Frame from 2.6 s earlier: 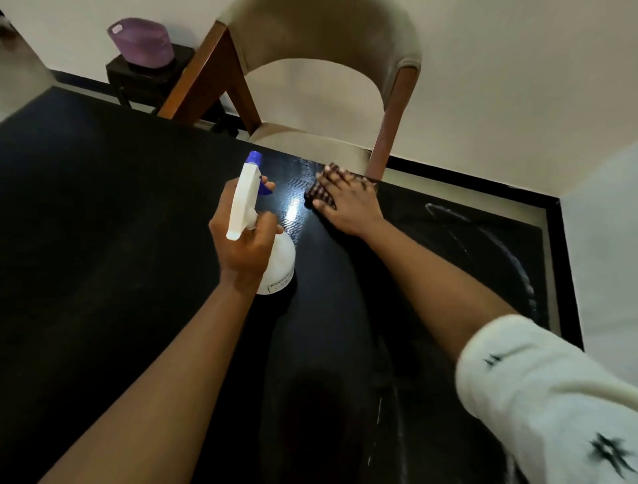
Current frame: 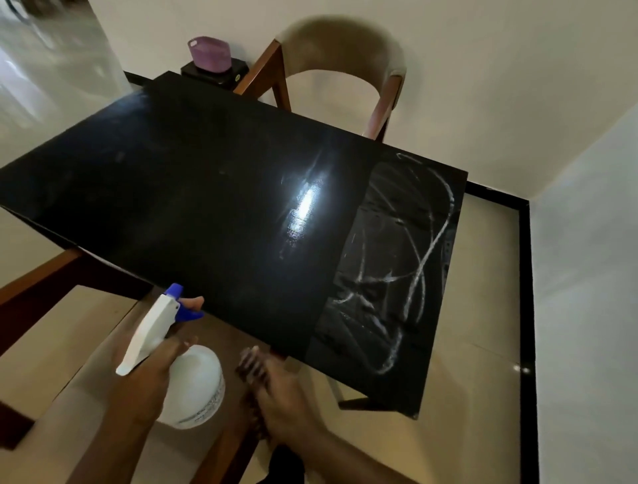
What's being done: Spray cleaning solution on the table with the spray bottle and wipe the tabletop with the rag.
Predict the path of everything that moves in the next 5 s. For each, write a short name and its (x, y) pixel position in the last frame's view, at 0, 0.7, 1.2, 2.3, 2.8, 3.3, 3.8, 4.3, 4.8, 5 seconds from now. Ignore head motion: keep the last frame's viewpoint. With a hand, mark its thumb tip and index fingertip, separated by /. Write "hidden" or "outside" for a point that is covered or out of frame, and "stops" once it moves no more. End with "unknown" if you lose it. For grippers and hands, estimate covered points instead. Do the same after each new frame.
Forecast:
white spray bottle with blue nozzle: hidden (314, 476) (278, 447) (272, 297) (293, 256) (312, 242) (319, 238) (323, 236) (330, 234) (329, 237)
checkered rag: (255, 389) (453, 339) (327, 352) (352, 303) (367, 230) (362, 258) (363, 274) (373, 211) (374, 188) (376, 200)
right hand: (256, 376)/(248, 353) (466, 322)/(454, 311) (316, 386)/(298, 351) (332, 323)/(334, 291) (355, 238)/(356, 219) (355, 276)/(346, 254) (354, 296)/(344, 270) (358, 224)/(357, 205) (362, 196)/(362, 180) (365, 211)/(362, 195)

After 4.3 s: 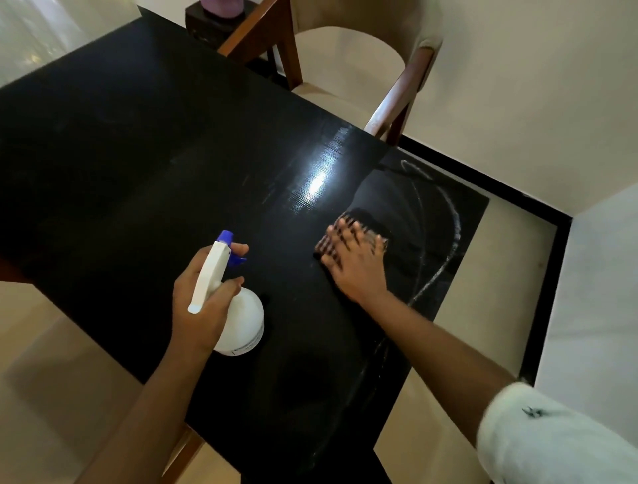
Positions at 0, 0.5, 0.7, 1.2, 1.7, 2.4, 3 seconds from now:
white spray bottle with blue nozzle: (235, 303) (254, 295) (253, 297) (266, 275) (283, 255) (309, 232) (313, 226)
checkered rag: (347, 242) (358, 207) (355, 227) (388, 199) (348, 231) (367, 200) (378, 194)
left hand: (238, 277)/(235, 239) (261, 272)/(253, 235) (260, 274)/(251, 240) (272, 254)/(266, 222) (287, 236)/(286, 202) (311, 211)/(318, 177) (317, 201)/(326, 169)
right hand: (324, 257)/(330, 229) (340, 216)/(346, 193) (336, 241)/(340, 215) (370, 208)/(380, 186) (333, 251)/(331, 223) (354, 217)/(352, 193) (364, 209)/(359, 186)

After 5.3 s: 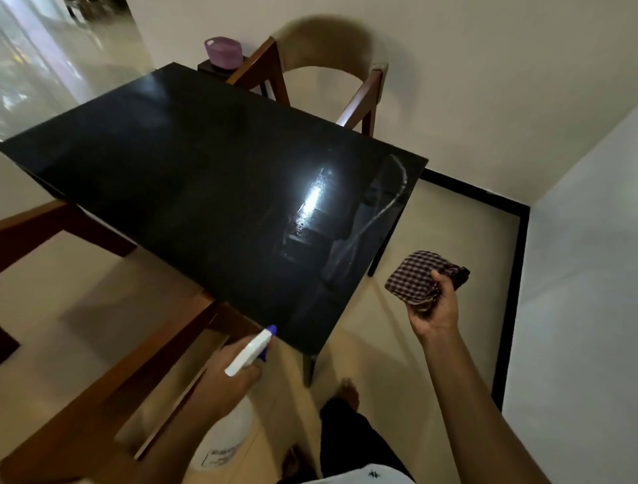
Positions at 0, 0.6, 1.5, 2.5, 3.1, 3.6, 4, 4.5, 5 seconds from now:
white spray bottle with blue nozzle: (231, 407) (236, 419) (219, 394) (241, 331) (279, 247) (289, 228) (314, 226) (352, 204) (352, 185)
checkered rag: (423, 279) (356, 274) (318, 299) (319, 297) (361, 232) (364, 203) (378, 232) (459, 205) (410, 183)
left hand: (264, 358)/(270, 342) (267, 380)/(270, 370) (231, 359)/(215, 328) (261, 297)/(266, 273) (288, 224)/(292, 204) (288, 212)/(297, 186) (320, 207)/(328, 184) (373, 183)/(381, 177) (358, 166)/(371, 148)
right hand: (427, 274)/(422, 265) (344, 282)/(356, 251) (301, 308)/(308, 276) (301, 323)/(302, 287) (347, 245)/(346, 222) (354, 211)/(351, 197) (377, 243)/(367, 226) (464, 189)/(459, 191) (411, 191)/(410, 172)

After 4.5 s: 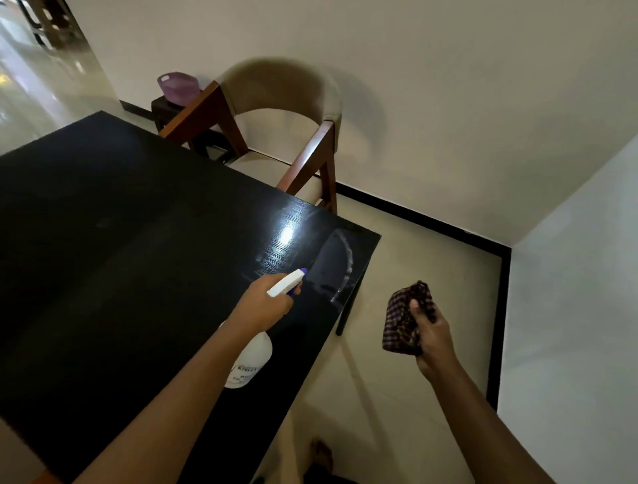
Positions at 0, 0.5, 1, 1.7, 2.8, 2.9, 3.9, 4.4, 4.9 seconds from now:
white spray bottle with blue nozzle: (255, 341) (246, 326) (247, 306) (261, 277) (267, 271) (267, 273) (163, 336) outside outside
checkered rag: (407, 319) (343, 293) (348, 254) (338, 237) (340, 232) (351, 227) (333, 270) (184, 428) outside
left hand: (287, 306)/(299, 295) (261, 289)/(275, 270) (255, 280)/(258, 259) (268, 259)/(269, 232) (270, 247)/(274, 222) (270, 248)/(276, 222) (155, 309)/(140, 282) unknown
right hand: (411, 302)/(408, 298) (344, 303)/(343, 277) (329, 263)/(334, 241) (318, 246)/(324, 227) (323, 241)/(325, 223) (333, 233)/(337, 216) (315, 279)/(318, 254) (160, 458)/(151, 417) outside

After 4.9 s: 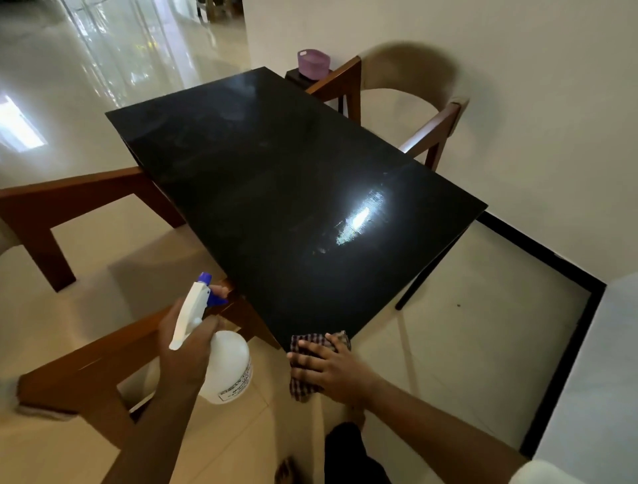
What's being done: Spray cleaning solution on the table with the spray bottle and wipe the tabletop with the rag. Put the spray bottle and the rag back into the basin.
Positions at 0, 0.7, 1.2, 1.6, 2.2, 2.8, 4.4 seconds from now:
white spray bottle with blue nozzle: (219, 349) (409, 238) (514, 174) (513, 136) (514, 105) (493, 25) (409, 34)
checkered rag: (315, 361) (450, 246) (520, 211) (525, 154) (520, 92) (491, 26) (379, 25)
left hand: (223, 306)/(194, 289) (404, 212)/(407, 186) (523, 152)/(506, 139) (509, 125)/(506, 105) (509, 97)/(506, 85) (493, 13)/(482, 10) (400, 30)/(401, 29)
right hand: (318, 392)/(291, 368) (458, 266)/(440, 247) (520, 198)/(516, 202) (525, 147)/(516, 149) (526, 87)/(518, 87) (493, 22)/(487, 21) (374, 17)/(368, 21)

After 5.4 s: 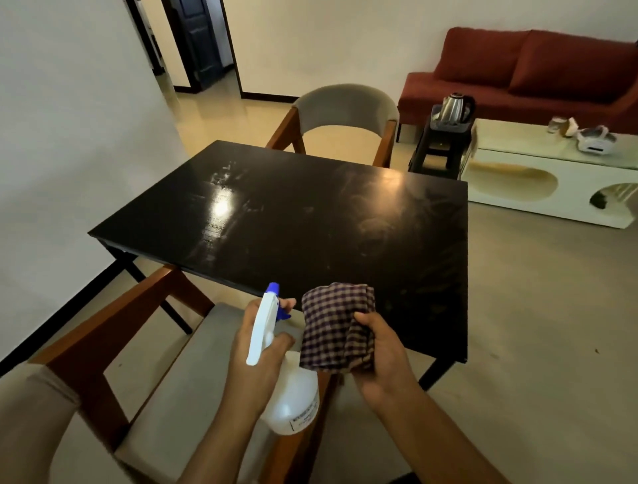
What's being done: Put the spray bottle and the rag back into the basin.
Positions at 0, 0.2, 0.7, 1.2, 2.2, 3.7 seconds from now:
white spray bottle with blue nozzle: (285, 371) (325, 350) (448, 372) outside outside outside
checkered rag: (338, 327) (372, 300) (460, 306) outside outside outside
left hand: (294, 331)/(268, 305) (334, 307)/(303, 279) (438, 336)/(392, 329) outside unknown
right hand: (348, 317)/(343, 305) (377, 290)/(372, 277) (463, 298)/(442, 287) outside outside outside

